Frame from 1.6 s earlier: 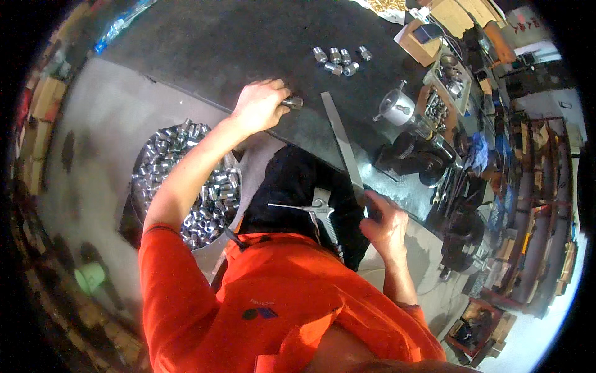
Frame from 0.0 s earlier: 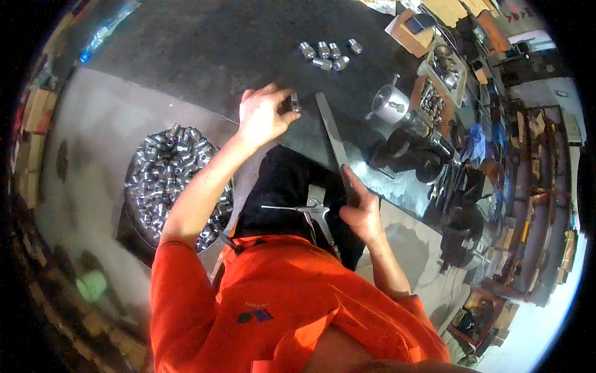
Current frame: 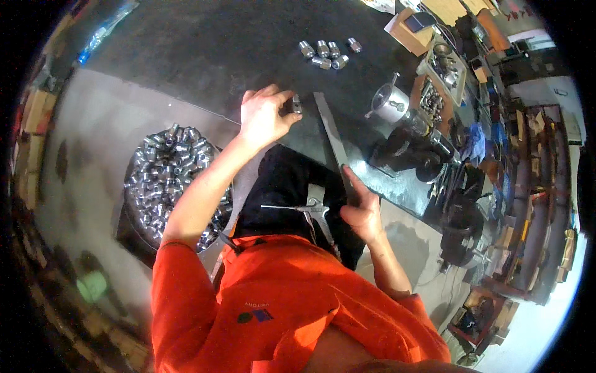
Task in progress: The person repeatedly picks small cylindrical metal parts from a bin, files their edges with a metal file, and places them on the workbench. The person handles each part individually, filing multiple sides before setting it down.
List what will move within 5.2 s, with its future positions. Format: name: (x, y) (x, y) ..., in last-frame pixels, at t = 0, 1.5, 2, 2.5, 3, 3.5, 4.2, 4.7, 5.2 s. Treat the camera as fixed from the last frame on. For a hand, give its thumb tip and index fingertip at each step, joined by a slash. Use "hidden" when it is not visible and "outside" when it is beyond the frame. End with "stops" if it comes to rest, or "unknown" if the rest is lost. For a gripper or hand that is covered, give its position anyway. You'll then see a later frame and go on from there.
long flat metal file: (337, 147) (312, 109) (315, 133) (309, 119) (332, 159) (319, 156) (313, 129) (326, 154) (333, 171)
right hand: (345, 208)/(346, 167) (332, 170)/(328, 128) (335, 197)/(329, 153) (332, 187)/(326, 146) (350, 227)/(347, 188) (335, 216)/(332, 180) (326, 192)/(325, 153) (342, 218)/(340, 178) (346, 233)/(347, 196)

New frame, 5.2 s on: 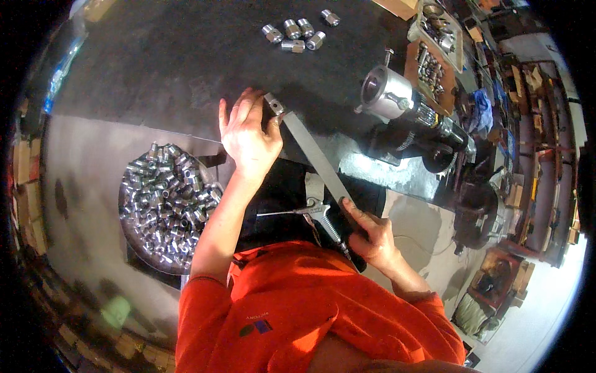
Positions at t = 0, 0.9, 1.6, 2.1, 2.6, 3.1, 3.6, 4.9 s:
long flat metal file: (327, 174) (337, 159) (329, 122) (320, 131) stops
small steel hex fitting: (274, 104) (260, 111) (223, 136) (230, 138) (238, 135) (253, 52) (282, 28) (279, 29)
left hand: (265, 119)/(262, 94) (269, 122)/(251, 99) (248, 148)/(214, 119) (253, 149)/(218, 120) (252, 151)/(230, 119) (262, 63)/(247, 45) (289, 38)/(273, 21) (192, 183)/(192, 185)
right hand: (351, 235)/(347, 197) (359, 224)/(351, 185) (360, 174)/(340, 134) (319, 197)/(262, 145) (303, 193)/(244, 147) (324, 221)/(299, 186) (341, 222)/(324, 190) (336, 232)/(317, 207)

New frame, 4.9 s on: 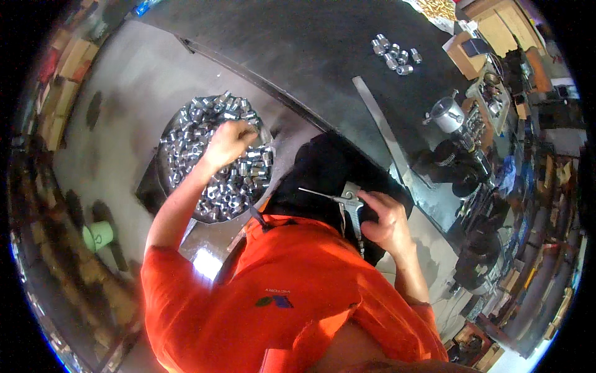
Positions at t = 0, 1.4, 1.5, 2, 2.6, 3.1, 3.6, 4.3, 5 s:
long flat metal file: (388, 138) (388, 138) (388, 138) (388, 136) (383, 136) (373, 134) (371, 128) (338, 105) (352, 136)
small steel hex fitting: (251, 136) (333, 89) (329, 88) (334, 88) (315, 80) (315, 80) (328, 94) stops
left hand: (255, 136)/(251, 139) (326, 96)/(335, 77) (321, 90)/(333, 74) (333, 101)/(334, 76) (316, 87)/(312, 69) (320, 90)/(310, 68) (327, 104)/(323, 83) stops
right hand: (367, 222)/(361, 193) (383, 216)/(382, 186) (383, 216)/(382, 185) (389, 198)/(395, 175) (394, 208)/(397, 192) (377, 206)/(387, 163) (377, 201)/(382, 159) (354, 182)/(354, 138) (371, 221)/(372, 177)

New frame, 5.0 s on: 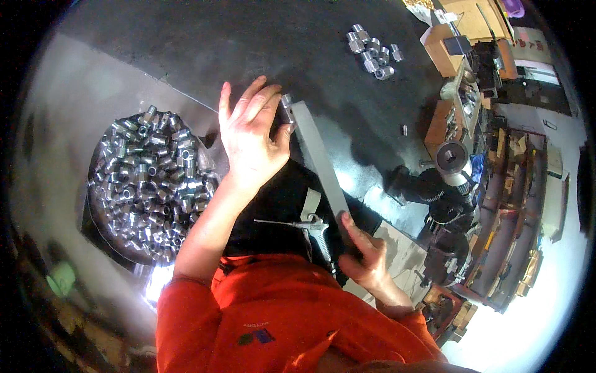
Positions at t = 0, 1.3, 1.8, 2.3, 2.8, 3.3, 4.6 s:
long flat metal file: (326, 175) (313, 164) (314, 171) (309, 155) (341, 146) (308, 138) (354, 156)
right hand: (345, 254)/(346, 214) (325, 231)/(327, 195) (334, 240)/(331, 204) (327, 227)/(326, 189) (350, 221)/(351, 179) (323, 211)/(322, 169) (372, 202)/(384, 174)

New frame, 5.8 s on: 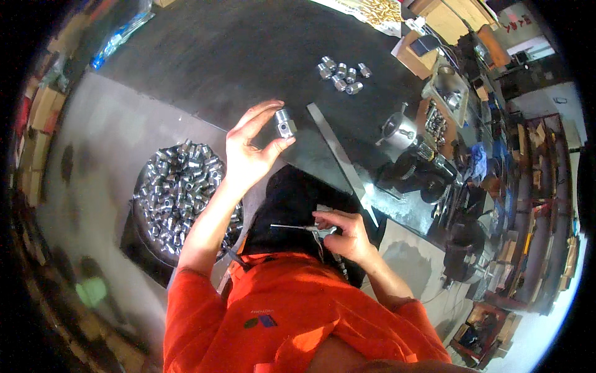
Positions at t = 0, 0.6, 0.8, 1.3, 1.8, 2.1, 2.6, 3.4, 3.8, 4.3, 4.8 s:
small steel hex fitting: (285, 123) (323, 85) stops
small steel hex fitting: hidden hidden hidden hidden (226, 173) (292, 120) (287, 120) (286, 120) (291, 123) (297, 118) (302, 113)
left hand: (291, 139)/(280, 108) (328, 95)/(314, 77) (241, 110)/(229, 97) (198, 212)/(196, 201) (229, 181)/(225, 164) (284, 127)/(295, 114) (281, 132)/(282, 111) (284, 128)/(275, 102) (293, 130)/(288, 112) (295, 119)/(303, 106) (300, 124)/(304, 97)
right hand: (326, 236)/(314, 212) (341, 246)/(330, 223) (338, 246)/(326, 225) (325, 243)/(311, 223) (339, 243)/(328, 222) (348, 247)/(335, 224) (353, 243)/(346, 222) (357, 248)/(350, 224) (358, 249)/(352, 225) (357, 250)/(350, 227) (368, 238)/(370, 213)

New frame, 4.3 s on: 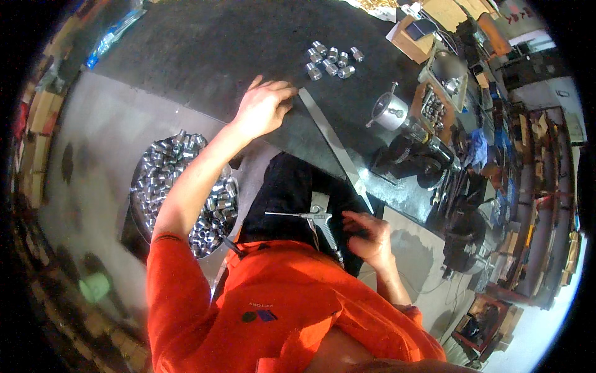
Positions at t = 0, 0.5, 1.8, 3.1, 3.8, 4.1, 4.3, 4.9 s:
long flat metal file: (338, 148) (338, 148) (324, 142) (292, 144) (297, 153) (297, 155) (293, 142) (297, 147)
small steel hex fitting: (289, 104) (294, 99) (270, 105) hidden (270, 104) stops
left hand: (287, 106)/(294, 92) (293, 111)/(296, 83) (274, 114)/(260, 94) (265, 123)/(260, 99) stops
right hand: (352, 238)/(345, 214) (364, 226)/(365, 200) (337, 204)/(336, 162) (328, 213)/(317, 171) (332, 219)/(320, 182) (331, 214)/(320, 178) (327, 205)/(315, 166) (328, 208)/(318, 171)

